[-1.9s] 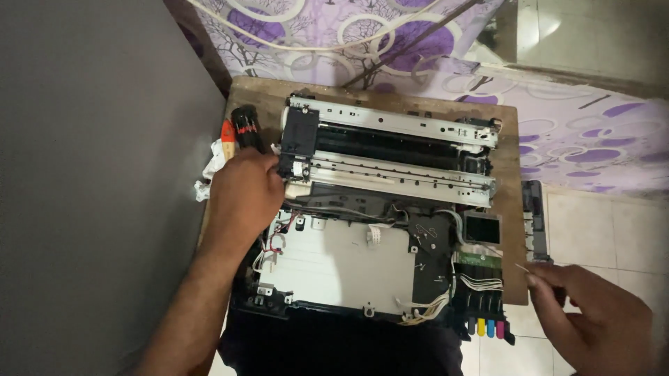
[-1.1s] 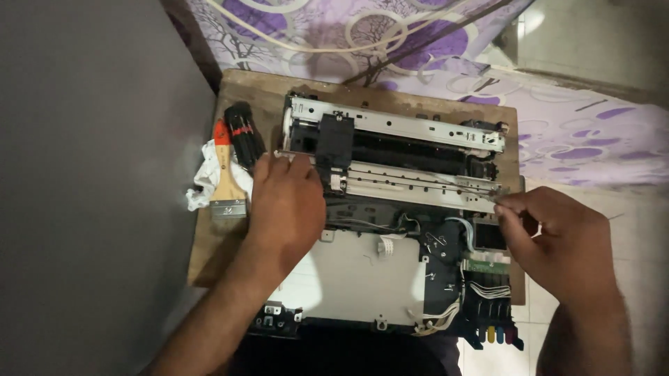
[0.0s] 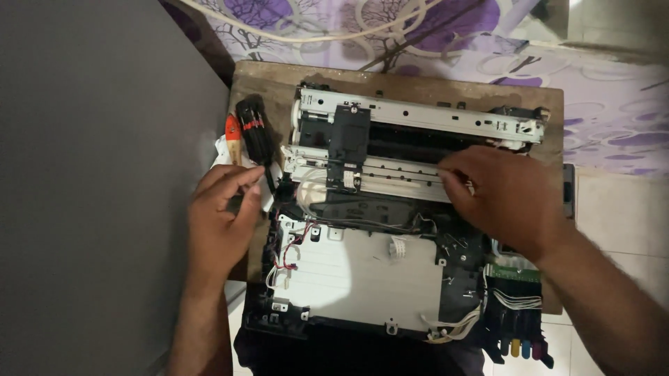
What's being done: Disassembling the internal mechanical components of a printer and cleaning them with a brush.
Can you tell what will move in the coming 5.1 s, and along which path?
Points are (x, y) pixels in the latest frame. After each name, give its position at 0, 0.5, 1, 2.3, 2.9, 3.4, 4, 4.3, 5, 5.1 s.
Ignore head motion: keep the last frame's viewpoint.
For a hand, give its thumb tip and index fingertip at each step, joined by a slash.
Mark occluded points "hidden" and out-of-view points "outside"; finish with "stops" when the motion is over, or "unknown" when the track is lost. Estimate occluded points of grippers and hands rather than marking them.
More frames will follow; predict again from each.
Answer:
thin translucent encoder strip: (408, 167) (409, 165) (404, 164) (410, 161) (406, 164) (402, 167) (390, 165) (392, 163) (369, 166) (370, 167)
right hand: (444, 175)/(440, 171) (444, 175)/(440, 170) (432, 174)/(424, 165) (444, 169)/(437, 164) (436, 177)/(430, 172) (429, 180)/(422, 170) (411, 180)/(408, 174) (417, 184)/(412, 177) (386, 172)/(383, 167) (390, 174)/(387, 169)

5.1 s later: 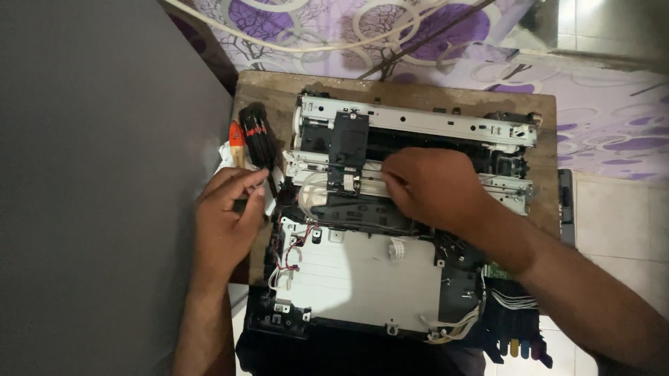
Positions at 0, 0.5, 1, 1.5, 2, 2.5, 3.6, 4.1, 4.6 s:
thin translucent encoder strip: (369, 170) (383, 170) (376, 170) (361, 168) (344, 167) (326, 164) (297, 156) stops
left hand: (258, 189)/(267, 171) (262, 187)/(272, 169) (262, 187)/(272, 169) (264, 184)/(273, 166) (271, 173)/(276, 160) (276, 169)/(281, 153) (289, 165)/(291, 158) (293, 160)/(287, 156) (292, 157)/(290, 152)
right hand: (388, 177)/(386, 173) (405, 181)/(402, 177) (394, 175)/(390, 171) (378, 172)/(374, 163) (362, 167)/(363, 163) (346, 167)/(350, 157) (311, 148)/(318, 158) (303, 144)/(315, 154) (305, 150)/(313, 158)

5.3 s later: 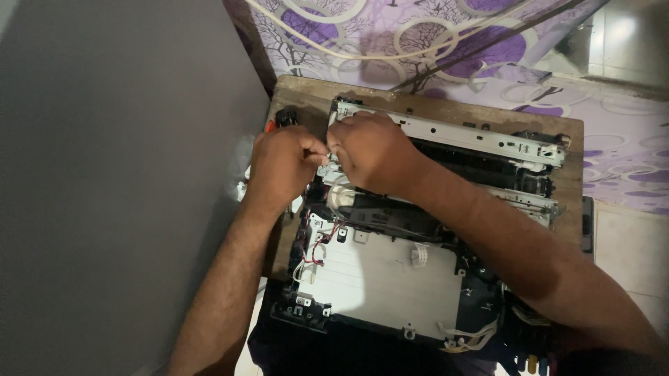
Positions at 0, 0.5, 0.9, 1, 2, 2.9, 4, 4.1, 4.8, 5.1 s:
thin translucent encoder strip: (331, 157) (330, 157) (329, 157) (327, 155) (431, 178) (423, 175) (441, 183) stops
right hand: (333, 146)/(337, 149) (331, 147)/(335, 148) (334, 151)/(341, 153) (332, 152)/(339, 153) (546, 199)/(556, 173) (464, 170)/(469, 166) (566, 200)/(567, 206) (567, 200)/(570, 206) (572, 206)/(572, 206) (571, 206)/(572, 207)

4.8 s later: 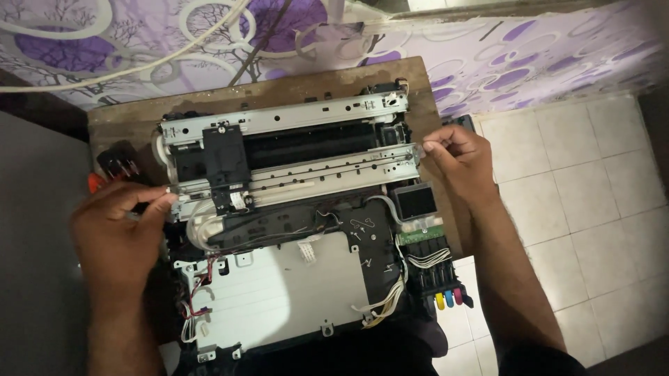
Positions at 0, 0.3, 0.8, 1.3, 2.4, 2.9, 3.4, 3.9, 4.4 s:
left hand: (173, 195)/(168, 190) (172, 195)/(166, 192) (172, 194)/(167, 191) (172, 194)/(165, 191) (172, 195)/(165, 192) (171, 194)/(162, 192) (167, 194)/(160, 192) (163, 197)/(158, 196) (180, 288)/(168, 256)
right hand: (426, 144)/(426, 144) (425, 144)/(427, 145) (428, 144)/(425, 149) (427, 141)/(426, 148) (427, 146)/(425, 152) (430, 146)/(426, 160) (429, 146)/(425, 150) (436, 143)/(438, 143) (513, 212)/(473, 187)

